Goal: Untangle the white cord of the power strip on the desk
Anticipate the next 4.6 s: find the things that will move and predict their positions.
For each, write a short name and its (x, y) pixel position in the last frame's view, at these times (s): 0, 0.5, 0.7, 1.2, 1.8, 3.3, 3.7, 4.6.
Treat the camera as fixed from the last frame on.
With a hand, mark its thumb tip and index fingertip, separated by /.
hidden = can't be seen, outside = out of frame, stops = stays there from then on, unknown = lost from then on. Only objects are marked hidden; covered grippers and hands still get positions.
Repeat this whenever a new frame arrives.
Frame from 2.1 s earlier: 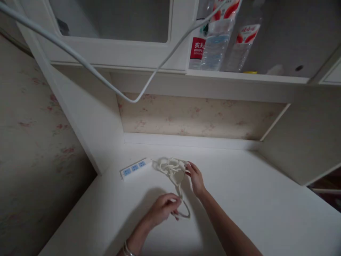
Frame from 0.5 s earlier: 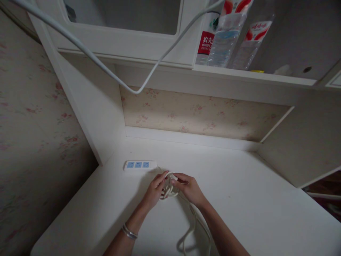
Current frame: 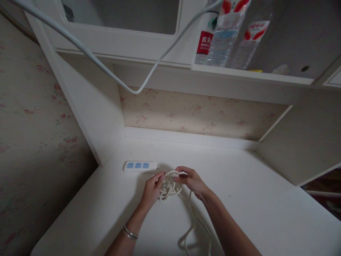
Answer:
white power strip with cord: (169, 186) (169, 184) (170, 184) (172, 184) (174, 181) (163, 173) (162, 172) (168, 175)
right hand: (175, 180)/(174, 175) (179, 171)/(181, 174) (179, 168)/(183, 171) (181, 167)/(183, 165) (180, 186)/(179, 190) (168, 186)/(166, 188) (168, 181)/(165, 179) (187, 154)/(184, 161)

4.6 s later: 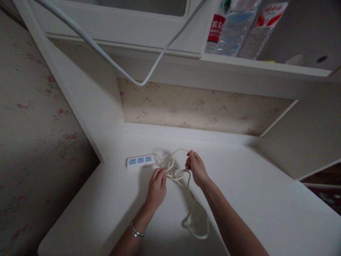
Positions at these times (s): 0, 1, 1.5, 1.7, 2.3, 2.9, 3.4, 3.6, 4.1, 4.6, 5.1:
white power strip with cord: (172, 171) (166, 165) (166, 167) (164, 162) (170, 172) (169, 176) (173, 182) (178, 179) (188, 181) (174, 183) (173, 178)
left hand: (165, 175)/(169, 169) (169, 180)/(173, 180) (168, 180)/(173, 176) (170, 179)/(175, 180) (165, 173)/(167, 172) (157, 170)/(159, 169) (159, 168)/(160, 169) (164, 171)/(165, 173) (178, 181)/(178, 188) (175, 179)/(178, 180) (172, 175)/(173, 173)
right hand: (192, 150)/(188, 157) (170, 174)/(170, 177) (166, 184)/(163, 183) (166, 170)/(167, 173) (179, 159)/(175, 156) (179, 164)/(176, 165) (214, 167)/(210, 165) (221, 164)/(219, 163) (226, 170)/(221, 167) (186, 189)/(177, 181) (184, 174)/(178, 175)

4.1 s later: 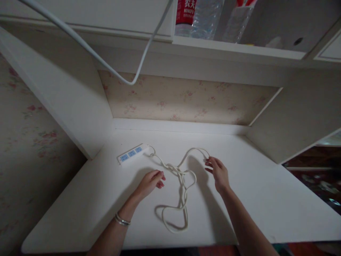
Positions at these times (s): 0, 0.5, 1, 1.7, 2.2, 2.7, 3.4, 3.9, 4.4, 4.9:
white power strip with cord: (176, 171) (160, 174) (159, 169) (163, 169) (164, 171) (166, 172) (168, 171) (167, 166) (173, 163) (173, 170)
left hand: (163, 172)/(165, 179) (160, 170)/(165, 171) (157, 167)/(159, 165) (161, 170)/(162, 162) (161, 174)/(164, 164) (162, 172)/(162, 162) (165, 164)/(162, 167) (161, 150)/(161, 151) (163, 143)/(162, 139) (167, 158)/(166, 158)
right hand: (210, 158)/(207, 156) (170, 178)/(163, 172) (169, 165)/(164, 167) (175, 163)/(172, 162) (178, 164)/(173, 163) (174, 165)/(171, 164) (178, 165)/(174, 163) (179, 164)/(177, 159) (187, 159)/(184, 158) (186, 161)/(181, 159)

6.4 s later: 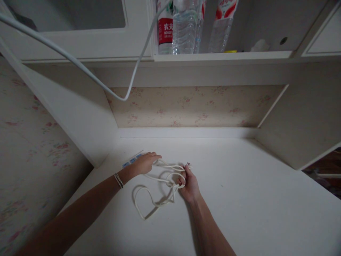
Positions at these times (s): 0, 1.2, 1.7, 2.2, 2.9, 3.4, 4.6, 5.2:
white power strip with cord: (170, 178) (171, 179) (167, 185) (168, 192) (175, 189) (175, 188) (166, 183) (159, 178)
left hand: (150, 163)/(163, 159) (149, 144)/(147, 146) (131, 141)/(133, 146) unknown
right hand: (185, 165)/(182, 169) (184, 166)/(184, 162) (186, 167)/(187, 165) (187, 185)/(183, 181) (187, 199)/(186, 190) (188, 199)/(187, 192) (180, 193)/(179, 187) (180, 191)/(178, 189)

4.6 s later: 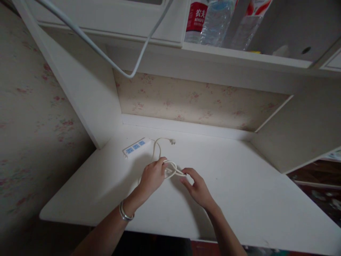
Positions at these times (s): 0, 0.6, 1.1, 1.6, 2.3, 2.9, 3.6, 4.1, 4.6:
white power strip with cord: (169, 169) (163, 164) (163, 165) (162, 165) (171, 166) (171, 166) (163, 165) (159, 167) (159, 169)
left hand: (166, 165)/(168, 163) (160, 158)/(161, 158) (160, 157)/(160, 158) (159, 155)/(159, 157) (167, 155)/(166, 160) (168, 156)/(170, 160) (155, 152)/(157, 152) (153, 153)/(155, 155) (154, 157)/(150, 166)
right hand: (182, 179)/(181, 174) (182, 177)/(180, 176) (188, 184)/(185, 192) (201, 179)/(196, 182) (217, 168)/(217, 170) (188, 164)/(182, 155) (241, 145)/(235, 149) (237, 155)/(233, 159) (226, 162)/(227, 161)

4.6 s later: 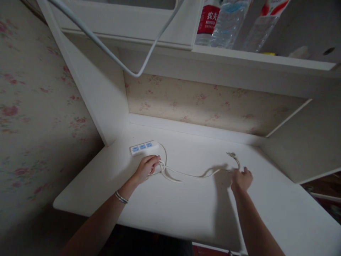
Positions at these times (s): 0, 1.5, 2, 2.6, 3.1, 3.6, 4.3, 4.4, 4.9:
white power strip with cord: (164, 169) (164, 176) (170, 169) (178, 181) (184, 183) (185, 181) (182, 180) (181, 179) (177, 175)
left hand: (159, 157)/(156, 166) (160, 168)/(162, 169) (167, 167)/(167, 169) (171, 166)/(169, 167) (174, 166)/(172, 167) (174, 167)/(172, 168) (174, 169)/(173, 169) (175, 170)/(174, 171) (173, 167)/(173, 169)
right hand: (233, 167)/(234, 165) (165, 165)/(159, 166) (176, 184)/(171, 168) (215, 232)/(208, 239) (265, 224)/(280, 216) unknown

